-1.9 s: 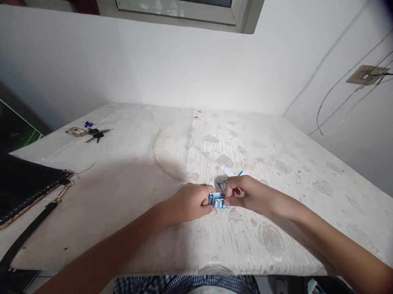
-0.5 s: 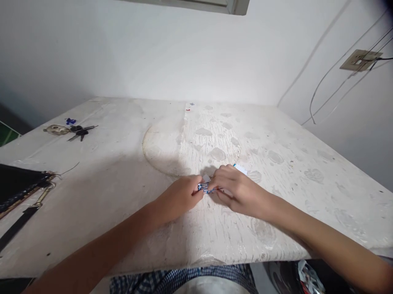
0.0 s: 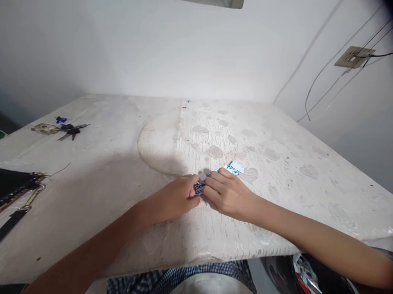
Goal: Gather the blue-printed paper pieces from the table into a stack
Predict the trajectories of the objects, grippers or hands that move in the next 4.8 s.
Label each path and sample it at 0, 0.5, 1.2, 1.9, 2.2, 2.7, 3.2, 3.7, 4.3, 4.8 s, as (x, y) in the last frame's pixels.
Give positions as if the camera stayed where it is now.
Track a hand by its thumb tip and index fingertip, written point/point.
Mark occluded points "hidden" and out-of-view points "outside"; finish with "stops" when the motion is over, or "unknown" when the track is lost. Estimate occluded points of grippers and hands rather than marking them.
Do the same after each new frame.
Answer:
stack of blue-printed paper pieces: (200, 189) (199, 185) (205, 185) stops
blue-printed paper piece: hidden hidden (231, 165) (233, 167) (232, 164) (229, 158) (224, 153) (217, 175) (208, 184) (208, 182)
left hand: (199, 197)/(192, 195) (199, 190)/(193, 193) (198, 188)/(198, 190) (198, 188)/(198, 191) (198, 189)/(199, 191) (198, 189)/(198, 191) (198, 189)/(199, 190) (199, 190)/(200, 190) (204, 191)/(200, 193) (202, 190)/(199, 193)
right hand: (205, 191)/(211, 195) (203, 194)/(205, 192) (238, 168)/(232, 166) (241, 168)/(236, 170) (239, 163)/(235, 167) (241, 160)/(235, 157) (237, 156)/(232, 151) (238, 174)/(226, 168) (228, 190)/(210, 183) (213, 187)/(213, 184)

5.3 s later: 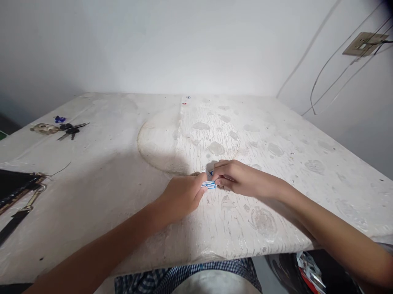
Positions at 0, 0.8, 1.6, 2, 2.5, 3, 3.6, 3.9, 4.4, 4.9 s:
blue-printed paper piece: hidden (221, 168) (208, 185) hidden hidden hidden hidden hidden hidden hidden
blue-printed paper piece: (219, 170) (219, 170) (219, 170) (219, 170) (219, 170) (219, 170) (221, 172) (222, 164) (218, 156) (215, 180)
blue-printed paper piece: (240, 167) (240, 167) (240, 167) (240, 167) (240, 167) (240, 167) (230, 167) (234, 160) (233, 156) (229, 169)
left hand: (204, 187)/(201, 191) (205, 188)/(200, 190) (204, 196)/(198, 192) (204, 190)/(200, 191) stops
right hand: (220, 181)/(219, 190) (224, 168)/(208, 161) (221, 186)/(207, 186) (216, 187)/(210, 182) (218, 190)/(207, 182) (236, 164)/(231, 161) (235, 171)/(235, 170) (234, 160)/(231, 162) (228, 156)/(226, 156) (226, 172)/(222, 172)

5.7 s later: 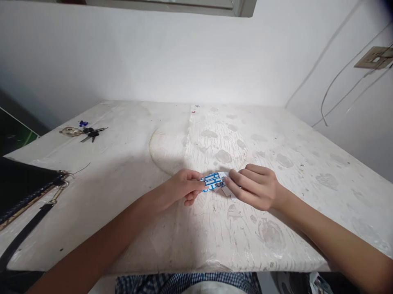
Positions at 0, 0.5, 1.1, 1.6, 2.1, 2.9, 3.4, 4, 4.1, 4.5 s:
stack of blue-printed paper pieces: (211, 183) (211, 174) (210, 179) (211, 178) (214, 182) (218, 186) (214, 183) stops
blue-printed paper piece: (224, 179) (226, 173) (228, 176) (233, 164) (229, 173) (228, 173) (224, 182) (224, 177) (224, 176) (235, 179)
left hand: (209, 187)/(199, 192) (209, 175)/(212, 179) (211, 180)/(214, 187) (215, 181)/(211, 183) (219, 184)/(216, 188) (221, 189)/(220, 193) (216, 184)/(217, 190) (215, 184)/(217, 186) (214, 183)/(217, 186) (218, 187)/(218, 188)
right hand: (229, 183)/(227, 184) (237, 180)/(228, 180) (234, 179)/(228, 182) (233, 163)/(227, 156) (228, 170)/(224, 174) (228, 171)/(222, 172) (229, 183)/(217, 184) (232, 187)/(221, 186) (232, 187)/(222, 187) (234, 182)/(229, 173)

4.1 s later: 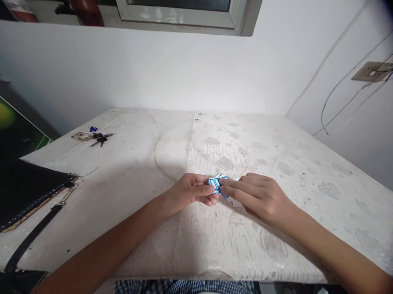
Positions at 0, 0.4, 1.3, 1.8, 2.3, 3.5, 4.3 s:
stack of blue-printed paper pieces: (215, 185) (216, 187) (216, 187) (217, 186) (216, 181) (217, 202) (223, 203)
blue-printed paper piece: (225, 182) (237, 185) (226, 184) (227, 182) (234, 165) (219, 199) hidden
left hand: (216, 188)/(219, 192) (220, 193)/(220, 194) (219, 192)/(219, 194) (218, 191)/(219, 194) (220, 187)/(216, 189) (216, 213)/(211, 207) (218, 207)/(216, 207)
right hand: (233, 193)/(224, 193) (235, 188)/(230, 179) (230, 186)/(222, 188) (232, 191)/(218, 185) (235, 170)/(237, 174) (230, 211)/(216, 196) (230, 207)/(218, 190)

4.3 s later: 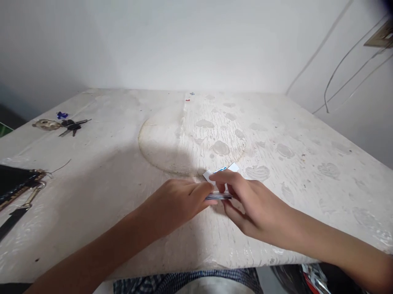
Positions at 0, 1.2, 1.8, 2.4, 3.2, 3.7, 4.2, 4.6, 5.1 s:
stack of blue-printed paper pieces: (217, 196) (220, 204) (219, 204) (215, 204) (215, 205) (221, 205) (221, 204) (216, 205) (214, 203)
blue-printed paper piece: (228, 169) (228, 169) (228, 169) (228, 169) (228, 169) (228, 169) (221, 173) (225, 174) (228, 185)
left hand: (211, 200)/(209, 200) (213, 200)/(205, 214) (213, 199)/(206, 214) (208, 207)/(202, 217) (207, 206)/(208, 219) (211, 207)/(206, 209) (210, 207)/(205, 208) (212, 209)/(201, 213) (212, 210)/(201, 211)
right hand: (226, 200)/(211, 183) (226, 209)/(208, 195) (230, 207)/(223, 205) (230, 207)/(220, 208) (230, 207)/(222, 205) (229, 193)/(226, 184) (231, 174)/(222, 172) (227, 175)/(230, 178) (229, 181)/(230, 187)

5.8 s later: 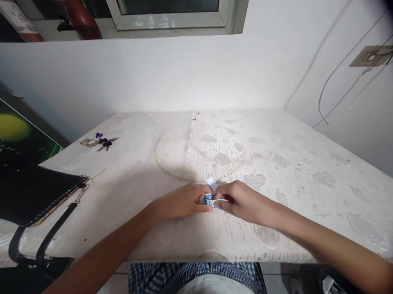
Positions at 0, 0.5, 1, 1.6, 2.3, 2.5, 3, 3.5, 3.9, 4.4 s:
blue-printed paper piece: (211, 182) (211, 182) (211, 182) (213, 184) (215, 187) (216, 204) hidden hidden hidden hidden
blue-printed paper piece: (229, 194) (229, 194) (229, 194) (229, 194) (229, 194) (229, 194) (229, 194) (226, 196) (226, 194) (232, 181)
left hand: (213, 209)/(205, 205) (208, 204)/(204, 203) (209, 206)/(209, 204) (207, 202)/(207, 204) (208, 202)/(205, 203) (208, 206)/(207, 204) (211, 200)/(206, 204) (209, 202)/(206, 204) (210, 200)/(204, 203) (210, 205)/(205, 203)
right hand: (220, 203)/(219, 210) (225, 196)/(219, 198) (223, 202)/(217, 210) (222, 179)/(209, 175) (219, 187)/(218, 186) (222, 202)/(218, 208) (228, 187)/(218, 192) (234, 195)/(230, 196) (236, 195)/(226, 193) (228, 185)/(227, 187)

